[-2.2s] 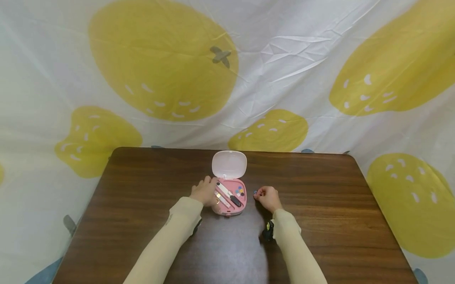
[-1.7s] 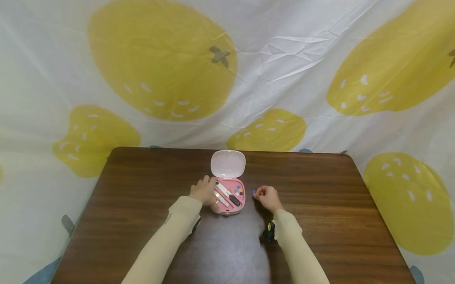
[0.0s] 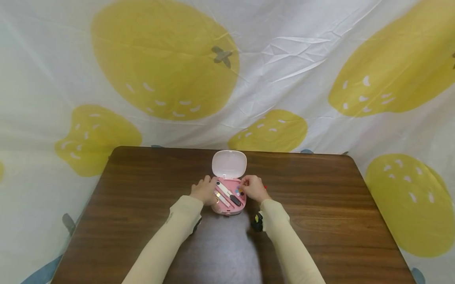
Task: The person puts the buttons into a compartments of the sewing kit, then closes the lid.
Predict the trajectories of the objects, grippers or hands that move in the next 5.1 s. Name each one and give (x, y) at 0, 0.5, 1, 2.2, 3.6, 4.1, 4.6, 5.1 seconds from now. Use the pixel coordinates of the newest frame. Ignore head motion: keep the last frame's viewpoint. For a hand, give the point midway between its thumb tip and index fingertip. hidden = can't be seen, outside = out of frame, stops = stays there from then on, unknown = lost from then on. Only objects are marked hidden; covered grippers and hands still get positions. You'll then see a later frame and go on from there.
right hand: (242, 184) (240, 185) (241, 184) (242, 182) (263, 190) stops

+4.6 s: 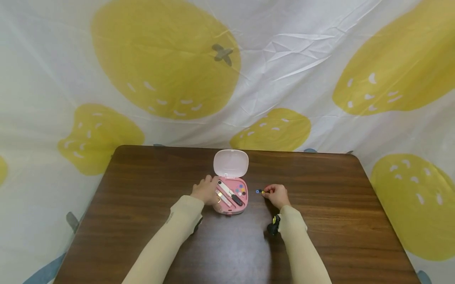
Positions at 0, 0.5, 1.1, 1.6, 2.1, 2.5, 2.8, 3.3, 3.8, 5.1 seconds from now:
yellow button: (263, 193) (263, 193) (264, 193) (263, 191) (258, 186) (250, 185) (246, 184) (239, 185) (236, 187) (234, 187)
right hand: (264, 190) (264, 191) (265, 191) (265, 190) (259, 184) (252, 183) (247, 182) (239, 184) stops

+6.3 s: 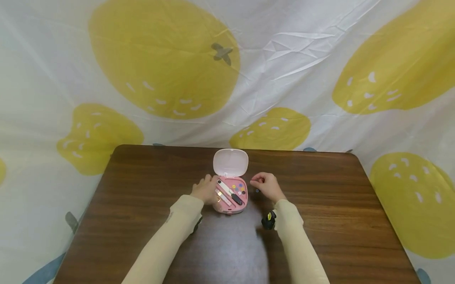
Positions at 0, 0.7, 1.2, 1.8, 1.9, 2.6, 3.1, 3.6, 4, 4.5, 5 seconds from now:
yellow button: (267, 189) (267, 189) (267, 189) (266, 189) (266, 189) (267, 191) (266, 191) (266, 191) (264, 190) (256, 185) (247, 181)
right hand: (253, 179) (269, 185) (269, 187) (267, 187) (267, 186) (267, 187) (268, 188) (268, 189) (265, 188) (258, 183) (249, 179)

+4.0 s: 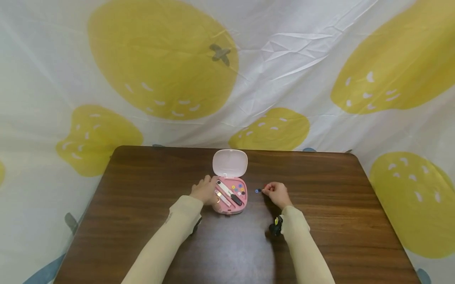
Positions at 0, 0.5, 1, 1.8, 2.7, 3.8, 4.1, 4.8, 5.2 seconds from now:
yellow button: (263, 190) (255, 186) (246, 182) (238, 183) stops
right hand: (265, 188) (258, 183) (249, 180) (240, 180) (239, 180) (243, 178) (252, 177) (266, 180) (269, 182)

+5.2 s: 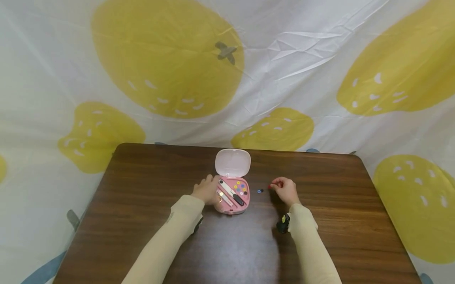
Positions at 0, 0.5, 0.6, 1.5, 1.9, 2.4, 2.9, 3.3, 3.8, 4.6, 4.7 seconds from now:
red button: (269, 186) (269, 186) (269, 186) (269, 188) (269, 188) (269, 188) (269, 189) (269, 189) (259, 182) (241, 182) (240, 182)
right hand: (271, 182) (270, 184) (269, 184) (270, 184) (270, 185) (270, 185) (271, 187) (270, 187) (260, 178) (244, 180) (242, 181)

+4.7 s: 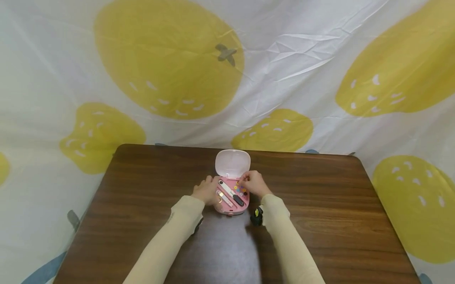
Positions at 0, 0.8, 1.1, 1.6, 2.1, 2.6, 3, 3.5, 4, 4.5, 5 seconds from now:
right hand: (242, 182) (240, 183) (239, 183) (238, 182) (241, 179) (255, 178) (261, 181) (263, 186) stops

